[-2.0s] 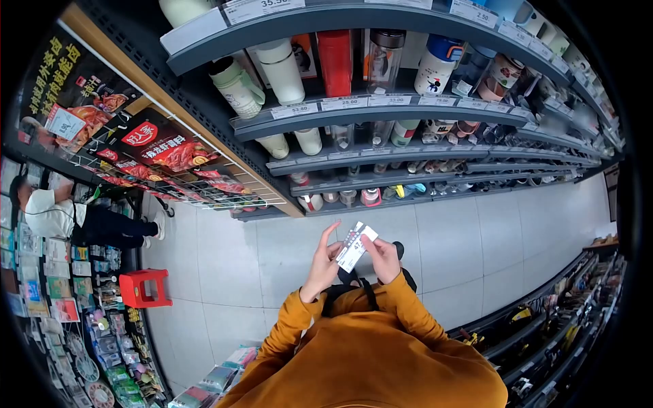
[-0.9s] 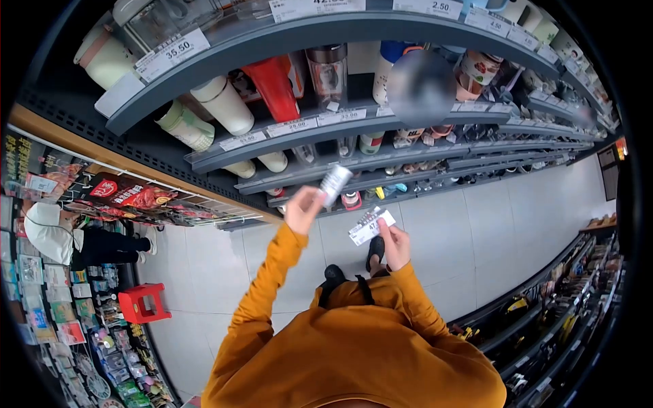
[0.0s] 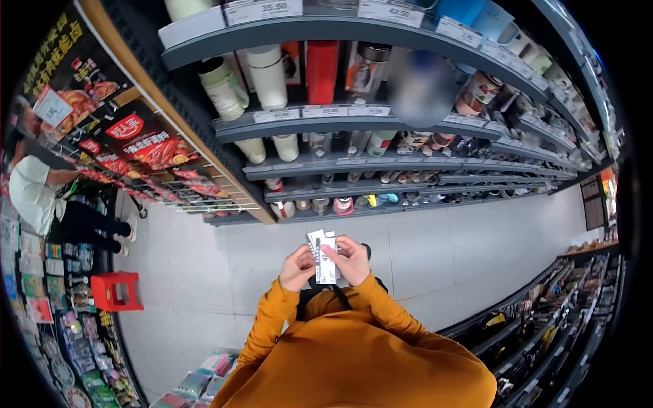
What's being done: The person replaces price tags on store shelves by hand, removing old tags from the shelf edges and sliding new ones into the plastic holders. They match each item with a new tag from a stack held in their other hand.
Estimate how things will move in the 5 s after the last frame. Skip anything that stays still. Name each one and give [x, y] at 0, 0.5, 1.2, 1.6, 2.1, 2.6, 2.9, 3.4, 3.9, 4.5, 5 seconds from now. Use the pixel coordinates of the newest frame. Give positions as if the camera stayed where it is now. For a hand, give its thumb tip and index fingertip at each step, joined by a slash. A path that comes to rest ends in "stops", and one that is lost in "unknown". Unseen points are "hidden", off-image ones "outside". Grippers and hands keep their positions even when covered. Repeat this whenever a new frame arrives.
stack of white price tags: [323, 257] [317, 281] [322, 306] [342, 280] [443, 273] [478, 284] [488, 280] [482, 283] [477, 285] [479, 292] [471, 286]
white price tag: [368, 110] [368, 110] [368, 108] [387, 182] hidden hidden hidden hidden hidden hidden hidden
white price tag: [496, 53] [496, 53] [496, 53] [496, 53] [496, 53] [499, 51] [545, 55] [498, 268] [492, 273] hidden hidden
left hand: [319, 265]/[320, 249] [322, 261]/[334, 267] [323, 284]/[336, 277] [334, 250]/[361, 255] [452, 273]/[453, 265] [485, 277]/[483, 262] [497, 278]/[494, 276] [490, 278]/[489, 283] [484, 278]/[483, 283] [475, 289]/[477, 291] [479, 277]/[478, 273]
right hand: [325, 250]/[326, 244] [326, 274]/[320, 255] [388, 106]/[390, 103] [420, 180]/[413, 174] [508, 165]/[505, 155] [520, 57]/[517, 54] [562, 74]/[564, 72] [506, 268]/[499, 269] [500, 271]/[492, 268] [490, 294]/[482, 289] [508, 151]/[507, 142]

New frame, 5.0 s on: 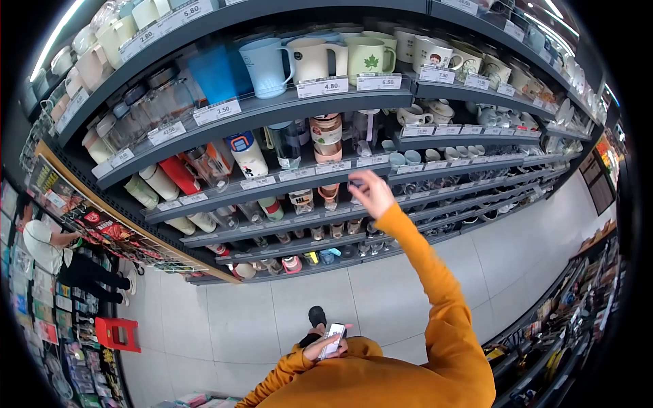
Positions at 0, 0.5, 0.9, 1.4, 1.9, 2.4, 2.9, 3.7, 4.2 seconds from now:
stack of white price tags: [333, 342] [315, 314] [305, 303] [287, 289] [277, 280] [296, 286] [334, 285] [397, 287] [449, 273]
white price tag: [333, 167] [331, 163] [316, 286] hidden hidden hidden hidden hidden hidden
white 74.50 price tag: [305, 217] [305, 217] [305, 217] [305, 217] [304, 215] [300, 283] [337, 283] hidden hidden
white price tag: hidden hidden hidden hidden hidden [332, 210] [332, 210] [395, 246] hidden
left hand: [338, 333]/[351, 328] [317, 303]/[335, 307] [311, 299]/[326, 303] [289, 286]/[303, 290] [269, 269]/[287, 270] [287, 267]/[307, 274] [334, 271]/[350, 272] [382, 273]/[401, 269] [454, 261]/[454, 257]
right hand: [353, 188]/[353, 178] [345, 157]/[347, 155] [315, 275]/[311, 275] [281, 258]/[280, 259] [313, 213]/[314, 211] [307, 278]/[307, 273] [345, 244]/[343, 239] [416, 234]/[413, 233] [463, 169]/[462, 159]

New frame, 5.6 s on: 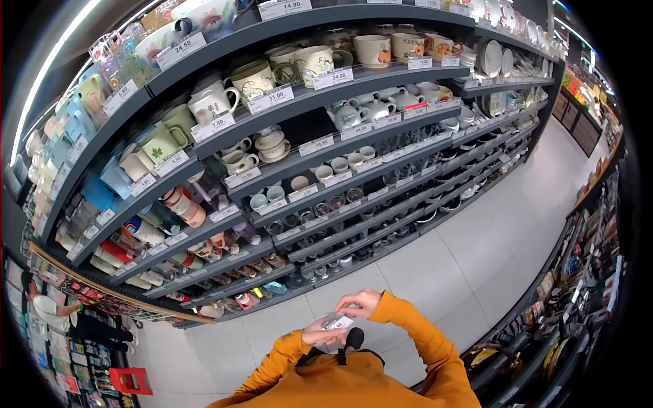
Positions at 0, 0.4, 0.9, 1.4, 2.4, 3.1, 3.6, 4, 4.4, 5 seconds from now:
stack of white price tags: [336, 327] [334, 329] [332, 344] [320, 343] [281, 311] [366, 291] [370, 280] [390, 285] [416, 294] [400, 283]
white 31.80 price tag: [270, 99] [270, 99] [270, 99] [270, 99] [265, 99] [270, 90] [378, 228] [390, 280] hidden hidden
white 44.90 price tag: [356, 131] [356, 131] [356, 131] [356, 131] [356, 131] [356, 131] [356, 131] [356, 131] [354, 131] [380, 202]
left hand: [342, 332]/[348, 323] [345, 327]/[350, 319] [343, 334]/[350, 340] [319, 325]/[331, 323] [283, 301]/[296, 294] [357, 278]/[365, 267] [349, 266]/[368, 253] [373, 270]/[396, 263] [421, 284]/[416, 271] [387, 268]/[399, 260]
right hand: [346, 313]/[338, 310] [347, 320]/[338, 310] [329, 333]/[325, 331] [305, 337]/[298, 328] [269, 90]/[270, 87] [281, 79]/[282, 76] [385, 210]/[377, 211] [404, 251]/[393, 248] [366, 128]/[365, 120] [399, 184]/[394, 184]

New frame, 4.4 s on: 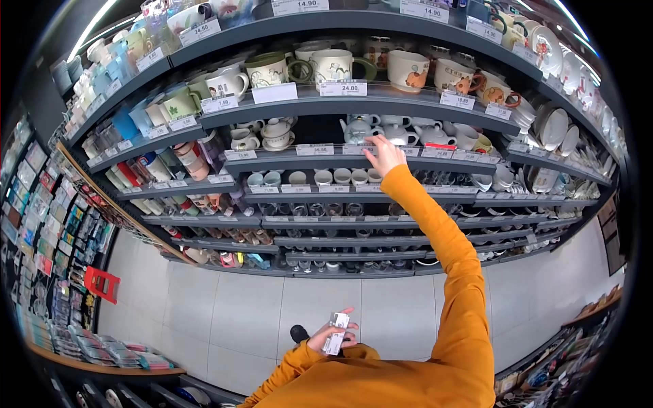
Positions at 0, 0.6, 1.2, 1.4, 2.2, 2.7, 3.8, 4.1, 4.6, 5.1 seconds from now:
stack of white price tags: [336, 334] [329, 315] [326, 328] [340, 340] [324, 321] [348, 323] [398, 290] [432, 322] [444, 324] [440, 311]
white 44.90 price tag: [359, 149] [338, 231] hidden hidden hidden hidden hidden hidden hidden hidden
white price tag: [334, 189] [334, 189] [334, 189] [333, 189] [336, 213] [356, 311] hidden hidden hidden hidden
white price tag: [369, 189] [369, 189] [369, 189] [369, 189] [369, 189] [369, 189] [412, 194] [442, 308] hidden hidden
left hand: [343, 327]/[352, 312] [322, 295]/[342, 293] [329, 313]/[339, 306] [345, 328]/[359, 325] [321, 306]/[337, 301] [359, 315]/[367, 322] [403, 277]/[409, 273] [442, 314]/[444, 314] [445, 326]/[448, 319] [435, 322]/[431, 311]
right hand: [367, 150]/[370, 142] [356, 223]/[353, 221] [333, 225]/[334, 219] [345, 186]/[346, 179] [346, 209]/[343, 205] [363, 307]/[356, 302] [427, 193]/[425, 190] [450, 296]/[441, 297] [455, 319]/[443, 313] [453, 313]/[447, 309]

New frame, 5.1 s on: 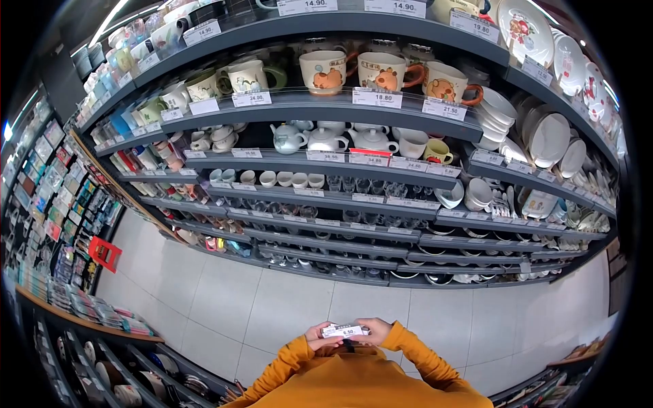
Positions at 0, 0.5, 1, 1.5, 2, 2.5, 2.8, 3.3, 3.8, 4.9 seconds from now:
stack of white price tags: [345, 330] [342, 307] [343, 310] [352, 341] [359, 327] [348, 303] [357, 299] [365, 295] [347, 297] [347, 299]
white 21.50 price tag: [444, 110] [444, 110] [444, 110] [440, 109] [441, 101] [362, 293] [375, 296] hidden hidden hidden
white 24.50 price tag: [408, 164] [408, 164] [408, 164] [408, 164] [408, 164] [408, 164] [408, 164] [408, 164] [408, 164] [353, 306]
left hand: [338, 340]/[340, 328] [337, 300]/[336, 295] [333, 299]/[334, 292] [353, 320]/[372, 324] [355, 319]/[363, 317] [347, 297]/[346, 294] [356, 293]/[359, 291] [367, 291]/[372, 286] [353, 291]/[352, 280] [347, 288]/[351, 279]
right hand: [353, 338]/[350, 331] [345, 315]/[348, 305] [347, 326]/[347, 304] [436, 103]/[441, 96] [441, 95]/[442, 93] [365, 288]/[367, 282] [381, 292]/[384, 288] [371, 296]/[366, 293] [421, 227]/[422, 224] [366, 304]/[365, 303]

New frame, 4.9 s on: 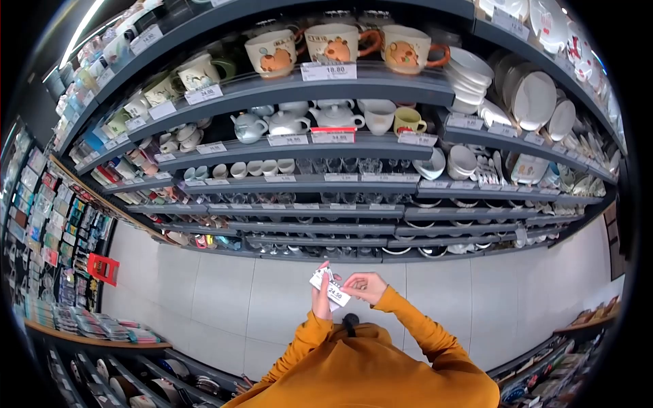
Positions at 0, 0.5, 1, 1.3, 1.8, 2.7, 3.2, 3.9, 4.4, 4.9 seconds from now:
stack of white price tags: [326, 286] [339, 308] [319, 271] [333, 273] [391, 290] [423, 282] [423, 305] [452, 294] [445, 295] [464, 280]
white 24.50 price tag: [335, 293] [340, 313] hidden hidden hidden hidden hidden hidden hidden hidden
white price tag: [377, 177] [378, 177] [363, 208] [337, 277] hidden hidden hidden hidden hidden hidden
white price tag: [434, 185] [434, 185] [434, 185] [434, 185] [434, 185] [432, 289] hidden hidden hidden hidden
white 9.80 price tag: [502, 130] [502, 130] [502, 130] [502, 130] [502, 130] [502, 130] [502, 130] [505, 129] [511, 114] [460, 278]
left hand: [324, 274]/[329, 265] [340, 292]/[347, 285] [317, 253]/[325, 249] [337, 262]/[341, 255] [398, 280]/[398, 269] [432, 273]/[431, 270] [429, 293]/[429, 287] [458, 281]/[464, 283] [444, 282]/[454, 281] [465, 267]/[472, 262]
right hand: [345, 290]/[344, 289] [387, 176]/[389, 170] [375, 217]/[375, 213] [341, 281]/[343, 278] [448, 190]/[451, 181] [440, 290]/[437, 288] [518, 154]/[522, 144] [512, 129]/[513, 125] [525, 123]/[522, 117] [470, 280]/[467, 272]

